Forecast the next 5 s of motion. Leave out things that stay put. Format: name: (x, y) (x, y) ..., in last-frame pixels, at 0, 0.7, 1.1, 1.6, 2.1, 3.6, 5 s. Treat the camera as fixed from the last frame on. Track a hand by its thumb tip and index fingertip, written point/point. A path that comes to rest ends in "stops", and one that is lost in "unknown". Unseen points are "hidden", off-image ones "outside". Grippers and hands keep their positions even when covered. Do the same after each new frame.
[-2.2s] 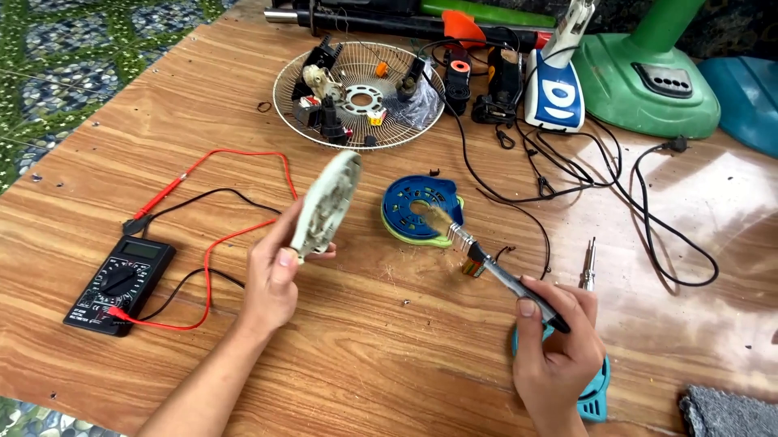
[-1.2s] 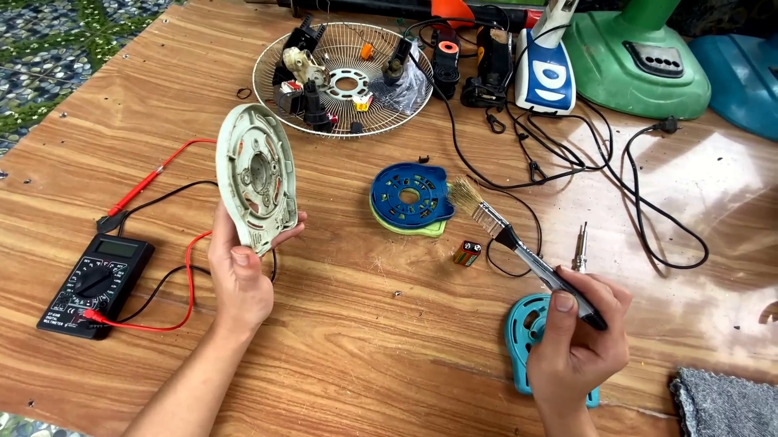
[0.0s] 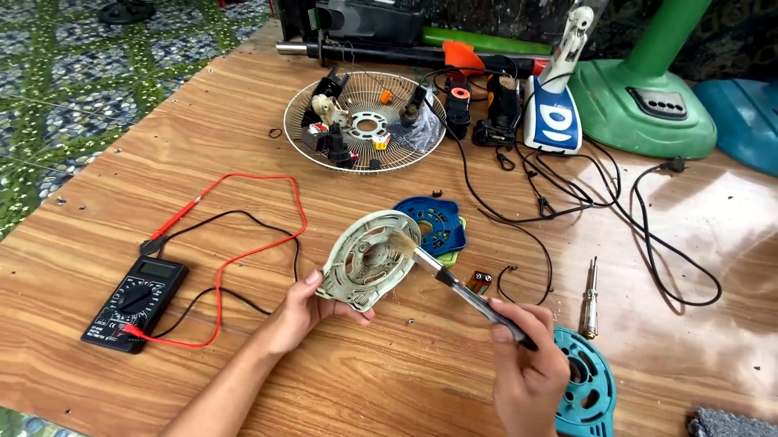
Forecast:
off-white plastic fan motor cover: (370, 259) (368, 262) (364, 262) (357, 258) (360, 257) (346, 237) (340, 235)
paintbrush with black and grey handle: (462, 289) (456, 286) (466, 280) (454, 308) (457, 293) (514, 288) (516, 286)
left hand: (320, 270)/(371, 288) (317, 271)/(365, 294) (316, 277)/(364, 291) (310, 284)/(361, 276) (312, 290)/(366, 261) (315, 248)/(325, 231) (299, 250)/(286, 230)
right hand: (497, 327)/(496, 303) (497, 320)/(493, 294) (507, 308)/(503, 291) (487, 328)/(481, 315) (487, 333)/(488, 314) (563, 329)/(553, 309) (563, 322)/(554, 307)

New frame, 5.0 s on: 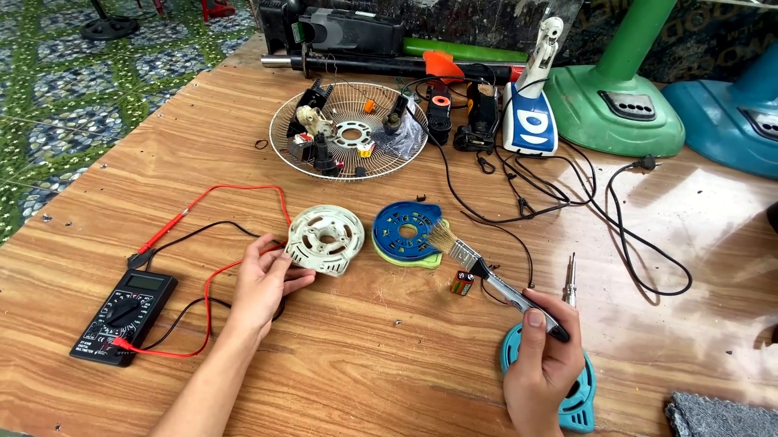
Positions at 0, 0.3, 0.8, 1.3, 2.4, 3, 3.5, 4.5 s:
off-white plastic fan motor cover: (326, 238) (325, 219) stops
paintbrush with black and grey handle: (494, 279) (501, 278) (503, 278) (498, 268) (429, 305) (418, 303) (437, 285) (419, 298)
dark blue plastic fan motor cover: (407, 231) (407, 231) (407, 231) (406, 224) (371, 247) (372, 260) (380, 269) (387, 269)
left hand: (285, 254)/(272, 236) (300, 252)/(285, 226) (339, 259)/(335, 235) (384, 249)/(389, 245) (325, 250)/(335, 244) (320, 274)/(340, 279) (339, 267)/(355, 241) (344, 266)/(345, 230)
right hand: (537, 311)/(529, 297) (544, 313)/(534, 297) (544, 311)/(534, 295) (526, 308)/(530, 282) (460, 323)/(454, 306) (455, 322)/(445, 301) (466, 314)/(466, 292) (452, 330)/(447, 304)

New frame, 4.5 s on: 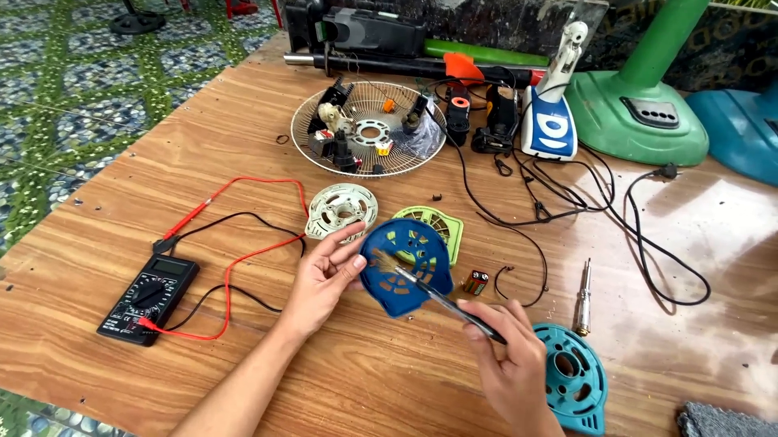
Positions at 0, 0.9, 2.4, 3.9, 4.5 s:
paintbrush with black and grey handle: (435, 295) (479, 304) (443, 304) (448, 297) (433, 305)
dark blue plastic fan motor cover: (405, 265) (390, 280) (390, 298) (388, 297) (380, 292)
left hand: (362, 260)/(364, 225) (366, 261)/(363, 250) (370, 264)/(372, 264) (367, 260)/(369, 262) (360, 256)/(361, 257)
right hand: (467, 328)/(463, 302) (509, 312)/(501, 307) (477, 333)/(469, 312) (480, 324)/(472, 307) (465, 332)/(457, 311)

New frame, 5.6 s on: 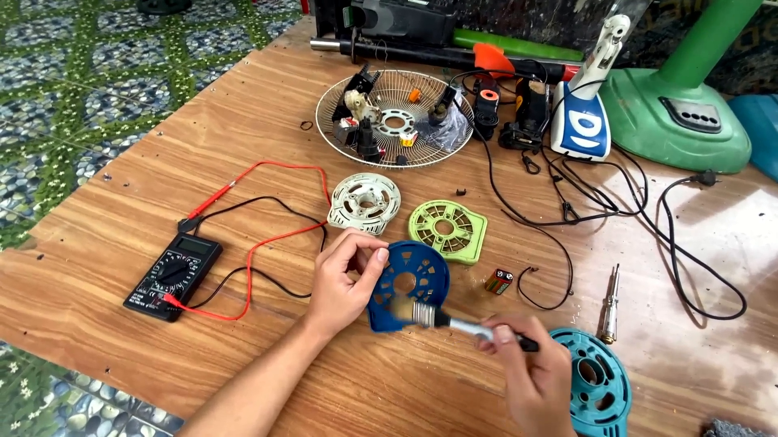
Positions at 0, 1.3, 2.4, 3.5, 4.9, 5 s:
paintbrush with black and grey handle: (462, 325) (453, 327) (480, 311) (473, 313) (456, 332) (461, 331)
left hand: (384, 251)/(386, 251) (384, 249)/(387, 251) (382, 247)/(386, 242) (386, 248)/(397, 241) (388, 253)/(400, 248) (389, 253)/(399, 247)
right hand: (501, 331)/(485, 325) (485, 335)/(471, 330) (504, 313)/(494, 312) (504, 316)/(497, 314) (482, 328)/(474, 326) (485, 322)/(482, 326)

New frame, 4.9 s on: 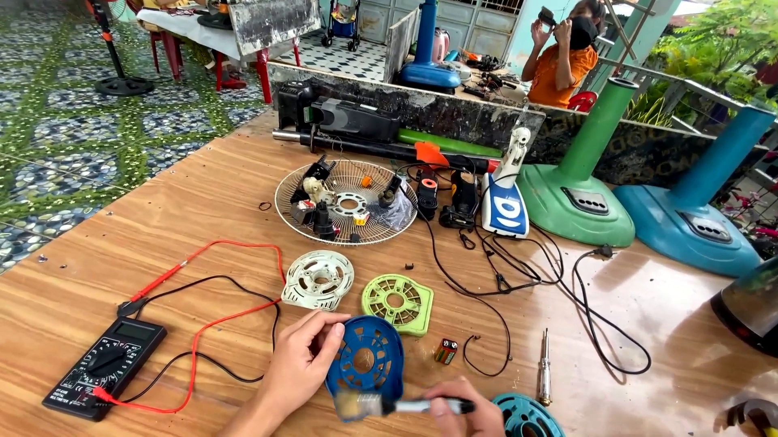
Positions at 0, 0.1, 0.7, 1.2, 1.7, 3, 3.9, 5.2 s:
paintbrush with black and grey handle: (407, 405) (412, 402) (453, 379) (456, 379) (469, 375) (463, 377) (422, 400) (408, 390)
right hand: (431, 399)/(424, 397) (433, 391)/(431, 396) (481, 381)/(473, 383) (487, 383)/(478, 384) (494, 383)/(490, 380) (494, 383)/(490, 381) (453, 396)/(443, 399) (437, 406)/(426, 390)

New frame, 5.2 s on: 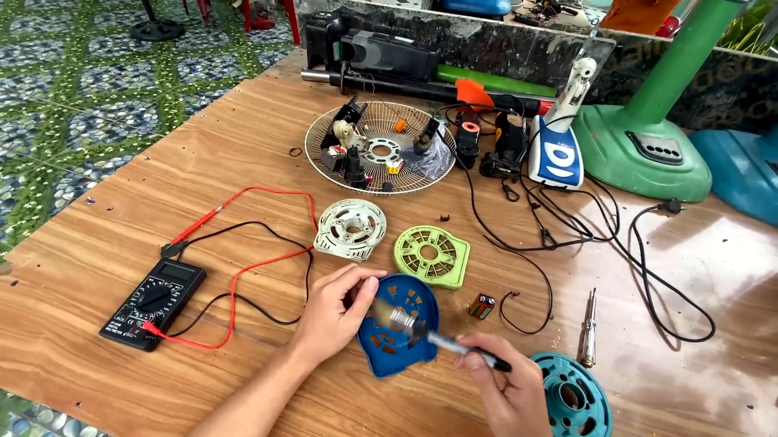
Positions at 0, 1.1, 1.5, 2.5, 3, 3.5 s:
paintbrush with black and grey handle: (440, 341) (444, 343) (483, 334) (409, 400) stops
dark blue plastic fan motor cover: (397, 323) (395, 323) (395, 325) (385, 315) stops
left hand: (375, 280)/(388, 276) (374, 283)/(386, 276) (376, 284)/(387, 276) (363, 268)/(375, 270) stops
right hand: (468, 357)/(457, 341) (477, 355)/(465, 343) (510, 342)/(502, 333) unknown

